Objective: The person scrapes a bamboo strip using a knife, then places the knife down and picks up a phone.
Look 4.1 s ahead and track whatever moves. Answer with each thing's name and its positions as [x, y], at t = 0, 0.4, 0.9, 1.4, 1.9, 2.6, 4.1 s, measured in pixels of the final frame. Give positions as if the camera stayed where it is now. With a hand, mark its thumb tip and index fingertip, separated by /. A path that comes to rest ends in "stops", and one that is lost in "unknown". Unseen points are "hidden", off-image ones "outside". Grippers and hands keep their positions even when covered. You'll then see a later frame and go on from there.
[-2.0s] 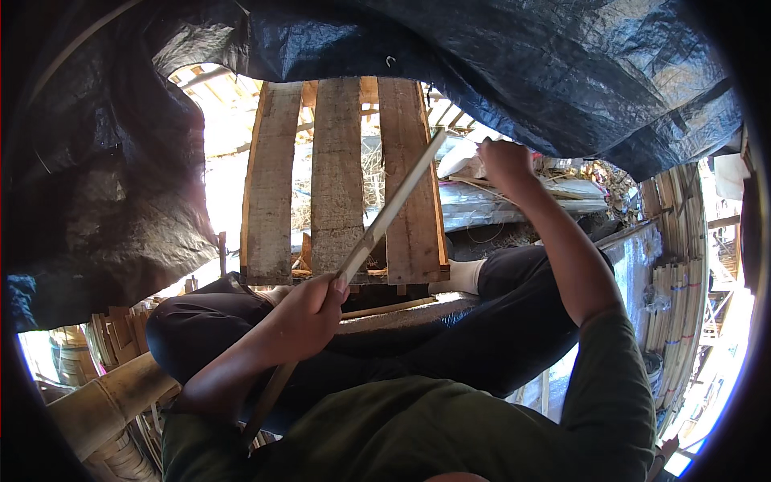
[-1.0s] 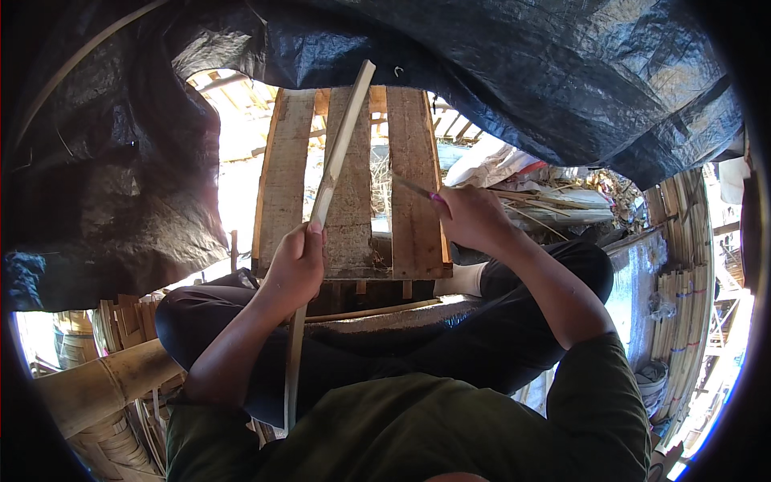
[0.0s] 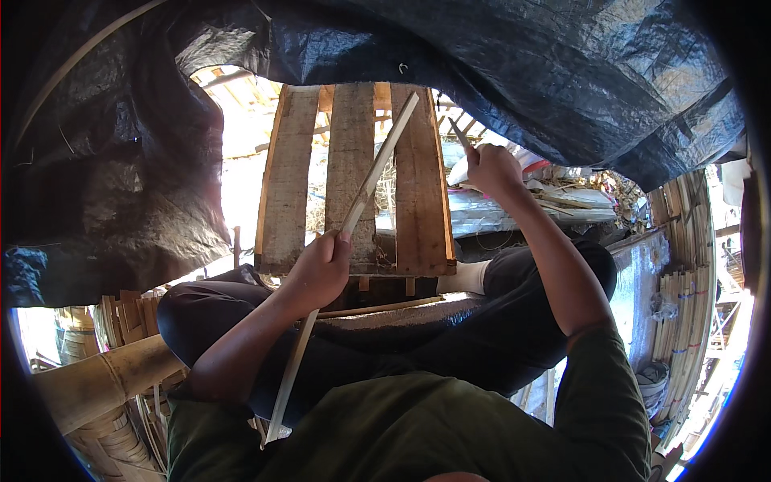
long bamboo strip: [349, 227] [352, 229] [351, 228] [348, 226] [350, 228] [347, 225] [373, 222]
knife with pink handle: [466, 145] [453, 139] [423, 212] [410, 226] [422, 195] [454, 152] [388, 198]
left hand: [346, 234]/[345, 256] [348, 238]/[344, 258] [348, 237]/[344, 257] [346, 237]/[342, 258] [347, 237]/[344, 255] [345, 232]/[343, 253] [373, 223]/[370, 249]
right hand: [464, 153]/[475, 166] [456, 150]/[468, 161] [435, 210]/[449, 215] [426, 221]/[442, 233] [440, 199]/[448, 208] [454, 159]/[464, 168] [419, 209]/[411, 195]

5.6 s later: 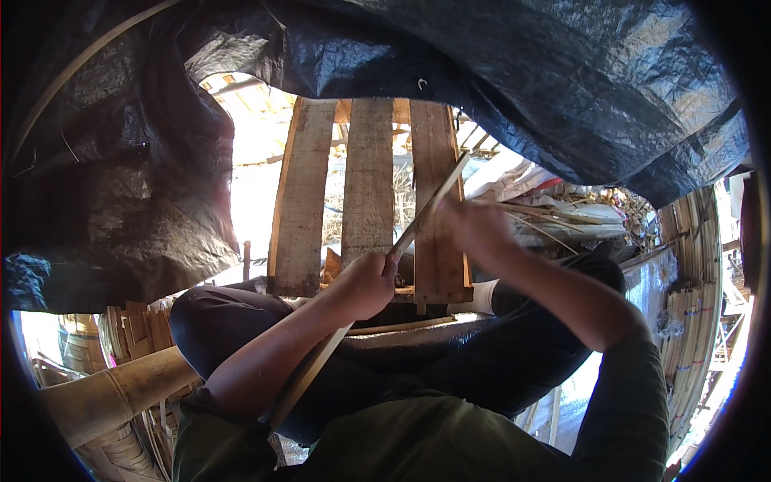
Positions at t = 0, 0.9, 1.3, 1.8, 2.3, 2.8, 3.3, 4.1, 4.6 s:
long bamboo strip: [396, 251] [407, 249] [405, 245] [396, 230] [400, 211] [395, 205] [394, 213] [404, 261] [409, 254]
knife with pink handle: [438, 202] [421, 216] [418, 201] [413, 177] [408, 153] [410, 149] [399, 200] [415, 240] [440, 208]
left hand: [396, 262]/[388, 283] [404, 258]/[403, 281] [403, 254]/[403, 277] [392, 229]/[394, 263] [395, 218]/[397, 254] [391, 210]/[393, 248] [388, 215]/[395, 254] [400, 276]/[389, 281] [404, 270]/[389, 281]
right hand: [457, 224]/[450, 206] [426, 226]/[447, 230] [420, 213]/[444, 236] [413, 197]/[431, 215] [413, 174]/[432, 191] [418, 144]/[427, 192] [430, 186]/[436, 189] [437, 226]/[457, 245] [452, 209]/[471, 230]

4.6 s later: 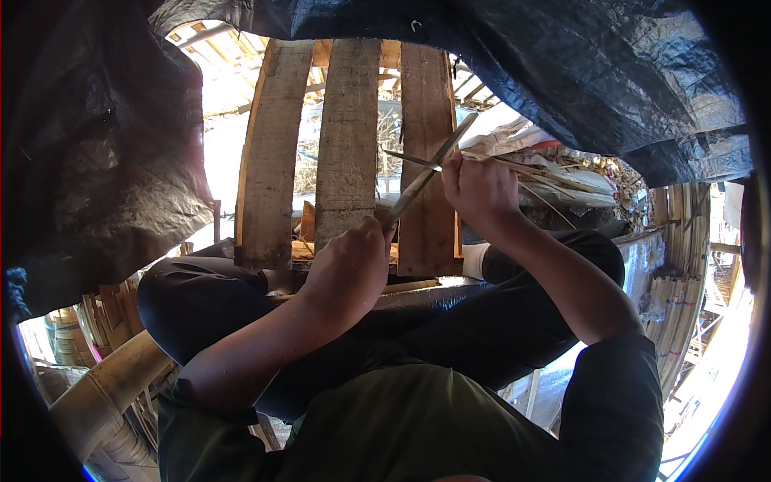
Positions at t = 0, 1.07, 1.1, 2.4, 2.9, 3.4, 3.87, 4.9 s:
long bamboo strip: [392, 217] [390, 221] [392, 221] [407, 212] [409, 213] [399, 221] [394, 214] [393, 209]
knife with pink handle: [429, 164] [433, 181] [450, 166] [415, 182] [441, 142] [416, 173] [420, 162] [397, 179]
left hand: [386, 236]/[369, 247] [388, 231]/[372, 251] [388, 231]/[373, 252] [406, 221]/[399, 260] [405, 226]/[395, 257] [399, 231]/[387, 259] [387, 216]/[383, 263] [394, 201]/[390, 248]
right hand: [444, 167]/[463, 191] [434, 181]/[450, 202] [445, 169]/[459, 191] [437, 176]/[457, 201] [451, 156]/[470, 186] [449, 162]/[466, 183] [445, 159]/[458, 181] [437, 161]/[455, 193]

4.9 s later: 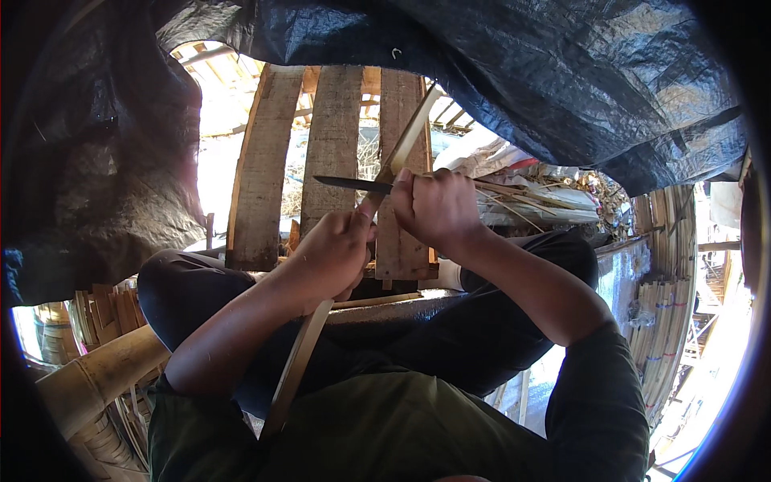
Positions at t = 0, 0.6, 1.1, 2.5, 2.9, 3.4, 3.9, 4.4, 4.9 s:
long bamboo strip: [367, 207] [372, 210] [373, 215] [360, 240] [347, 248] [346, 270] [348, 261] [342, 256] [345, 266]
knife with pink handle: [373, 186] [374, 185] [381, 174] [412, 151] [391, 174] [420, 148] [383, 214] [394, 170] [409, 171]
left hand: [368, 200]/[366, 243] [367, 214]/[365, 252] [367, 214]/[365, 253] [352, 244]/[353, 284] [345, 253]/[343, 290] [343, 279]/[339, 310] [342, 263]/[339, 303] [334, 263]/[332, 303] [340, 269]/[336, 309]
right hand: [408, 168]/[426, 197] [401, 168]/[422, 195] [403, 165]/[421, 186] [424, 154]/[440, 173] [416, 160]/[434, 186] [435, 151]/[452, 178] [407, 192]/[427, 219] [410, 185]/[430, 203] [420, 172]/[440, 190]

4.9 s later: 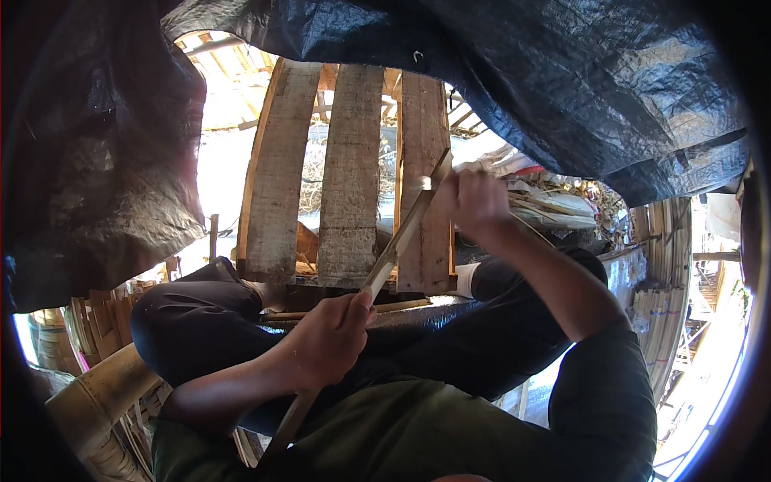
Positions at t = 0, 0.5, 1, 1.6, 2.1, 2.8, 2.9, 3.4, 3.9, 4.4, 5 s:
long bamboo strip: [372, 283] [371, 281] [365, 275] [364, 270] [363, 270] [367, 269] [369, 262] [381, 266] [383, 249] [384, 248] [386, 244]
knife with pink handle: [429, 183] [422, 193] [431, 172] [425, 184] [397, 206] [400, 216] [400, 205] [391, 227] [412, 205] [424, 199] [420, 203]
left hand: [368, 287]/[362, 326] [371, 289]/[362, 323] [361, 281]/[356, 322] [359, 273]/[356, 313] [360, 279]/[357, 317] [367, 273]/[360, 309] [366, 267]/[360, 305] [381, 280]/[372, 302] [384, 259]/[368, 273] [386, 257]/[370, 275] [382, 249]/[364, 277]
right hand: [441, 186]/[458, 204] [443, 177]/[459, 203] [436, 185]/[455, 190] [436, 187]/[447, 198] [435, 184]/[450, 208] [425, 202]/[438, 218] [418, 210]/[434, 223] [418, 214]/[436, 231] [430, 191]/[447, 214] [448, 194]/[454, 192] [445, 196]/[455, 213]

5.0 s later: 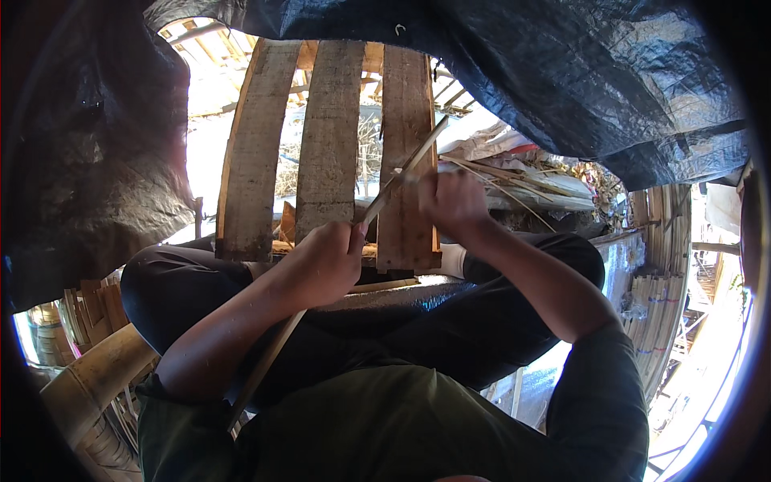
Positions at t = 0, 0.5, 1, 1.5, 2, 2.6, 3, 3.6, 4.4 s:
long bamboo strip: [366, 219] [362, 212] [359, 215] [356, 218] [356, 221] [358, 220] [349, 221] [349, 234] [344, 229]
knife with pink handle: [406, 177] [416, 156] [415, 154] [391, 173] [407, 163] [405, 169] [391, 175] [441, 119] [389, 172]
left hand: [361, 225]/[344, 255] [359, 223]/[343, 253] [355, 224]/[339, 252] [351, 226]/[336, 256] [352, 229]/[336, 260] [351, 228]/[342, 265] [344, 229]/[343, 263] [347, 243]/[342, 276] [340, 241]/[331, 274]
right hand: [432, 169]/[443, 188] [440, 170]/[443, 168] [428, 159]/[445, 181] [419, 161]/[436, 187] [422, 154]/[440, 176] [420, 163]/[434, 174] [412, 165]/[430, 186] [446, 128]/[456, 147] [414, 156]/[431, 175]

